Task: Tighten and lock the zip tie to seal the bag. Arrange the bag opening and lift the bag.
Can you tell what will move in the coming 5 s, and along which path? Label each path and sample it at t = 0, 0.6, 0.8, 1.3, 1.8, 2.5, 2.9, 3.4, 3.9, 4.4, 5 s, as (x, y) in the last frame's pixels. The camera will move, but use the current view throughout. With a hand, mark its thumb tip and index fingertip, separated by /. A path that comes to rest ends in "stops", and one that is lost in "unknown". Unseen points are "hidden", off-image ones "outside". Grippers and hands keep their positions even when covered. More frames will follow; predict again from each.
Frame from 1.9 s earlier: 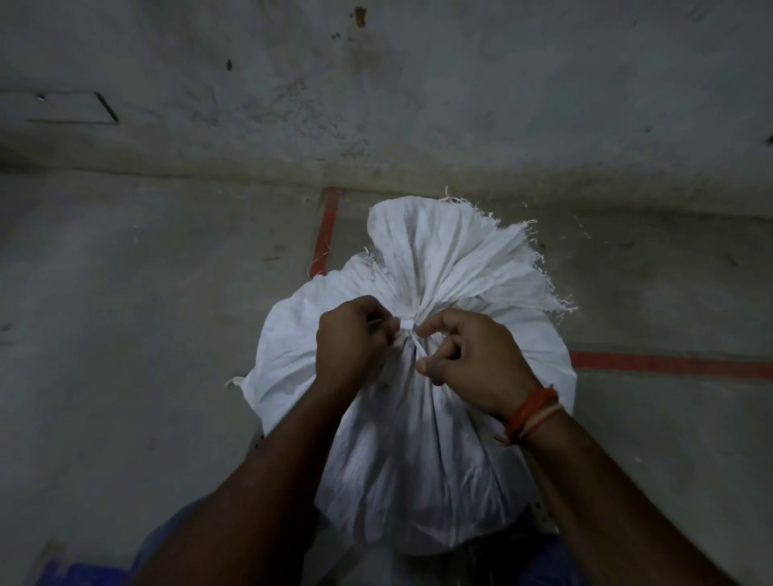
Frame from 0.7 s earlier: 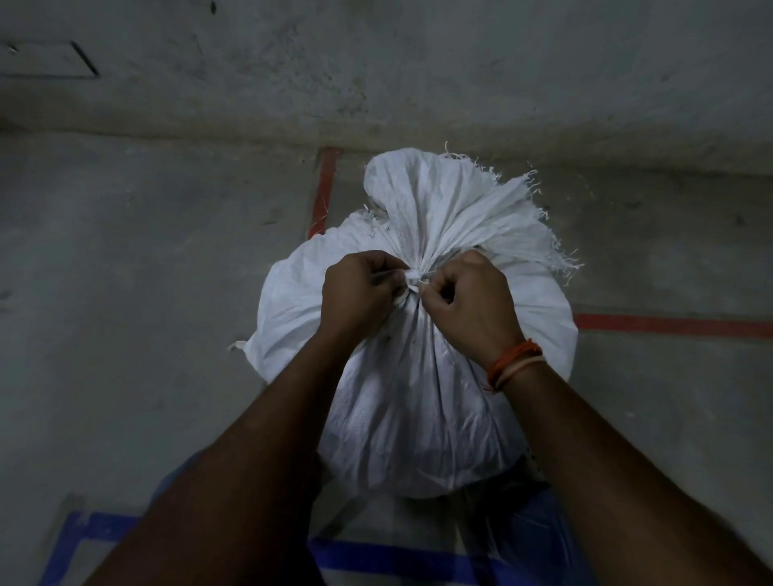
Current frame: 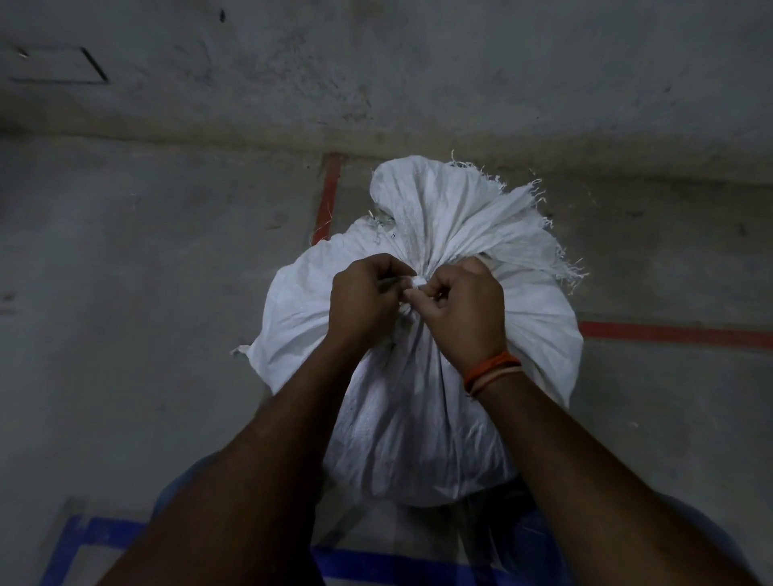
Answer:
white woven sack: (419, 342) (419, 342) (419, 342) (419, 342) (419, 342) (452, 321) (466, 428) (478, 533) (453, 483) (457, 480) (459, 440)
white zip tie with tag: (415, 284) (415, 284) (416, 286) (417, 284) (417, 292) (408, 302) stops
left hand: (403, 282)/(411, 277) (403, 284)/(409, 278) (406, 285)/(412, 281) (404, 286)/(408, 282) (409, 289)/(415, 292) (496, 60)/(427, 2) outside outside/(482, 25) (510, 38)/outside (486, 131)/(474, 160) (453, 149)/(451, 192)
right hand: (411, 292)/(427, 299) (416, 299)/(426, 295) (416, 299)/(428, 300) (415, 290)/(415, 282) (415, 276)/(433, 288) (524, 10)/(496, 18) (520, 17)/(479, 33) (504, 138)/outside (515, 70)/(511, 143) (480, 90)/(466, 153) (511, 186)/(498, 181)

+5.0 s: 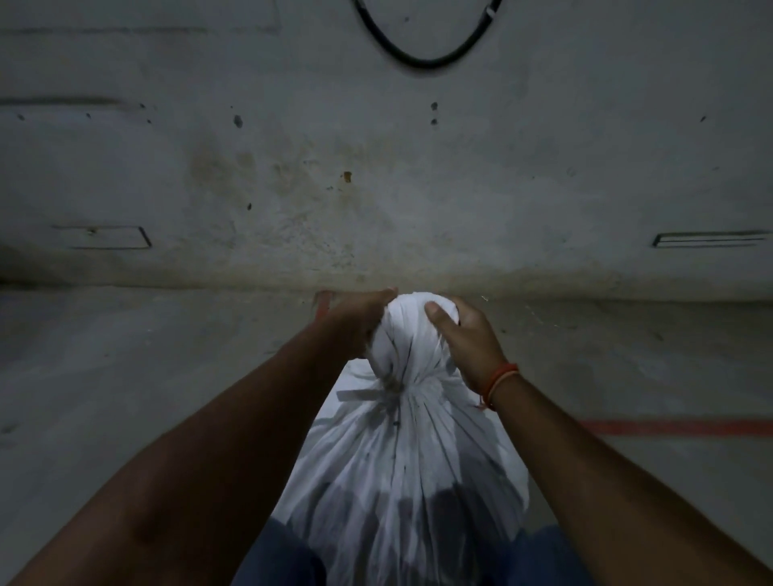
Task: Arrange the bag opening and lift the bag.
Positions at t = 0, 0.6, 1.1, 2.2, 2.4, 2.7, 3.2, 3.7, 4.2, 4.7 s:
white woven sack: (407, 449) (403, 447) (402, 451) (394, 449) (391, 451) (393, 452) (395, 456) (395, 453) (390, 415) (392, 141)
white zip tie with tag: (386, 395) (386, 395) (386, 395) (386, 395) (386, 395) (386, 395) (386, 395) (386, 395) (383, 372) (397, 3)
left hand: (398, 288)/(401, 311) (406, 337)/(396, 323) (380, 323)/(385, 336) (402, 403)/(386, 378) (397, 403)/(372, 370) (376, 416)/(376, 361) (368, 429)/(376, 364) (370, 422)/(377, 372) (363, 359)/(358, 354) (359, 47)/(338, 53)
right hand: (429, 305)/(425, 303) (424, 299)/(418, 311) (413, 341)/(424, 328) (430, 376)/(437, 357) (430, 434)/(418, 366) (426, 450)/(427, 371) (431, 429)/(429, 368) (433, 412)/(430, 387) (434, 364)/(433, 367) (486, 63)/(478, 76)

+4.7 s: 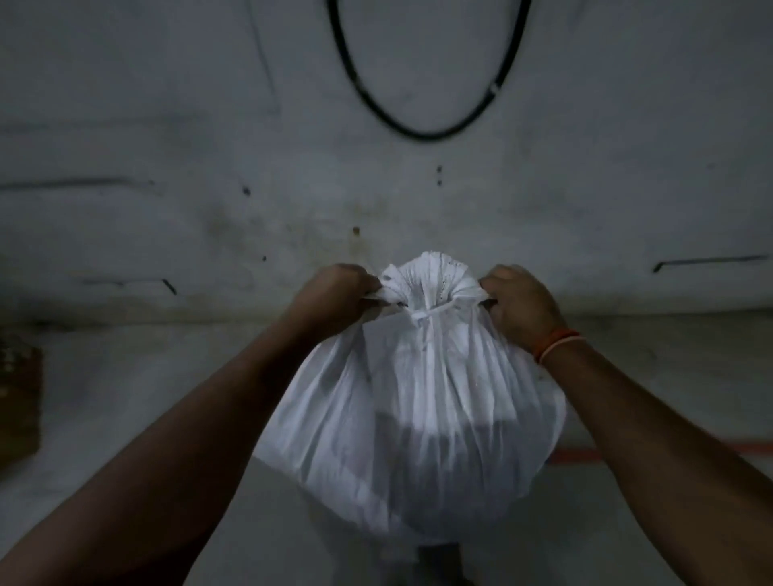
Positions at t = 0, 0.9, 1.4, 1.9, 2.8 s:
white woven sack: (417, 411) (762, 188) outside outside outside
white zip tie with tag: (417, 315) hidden hidden outside outside
left hand: (382, 304)/(364, 300) outside outside outside outside
right hand: (491, 301)/(484, 299) outside outside outside outside

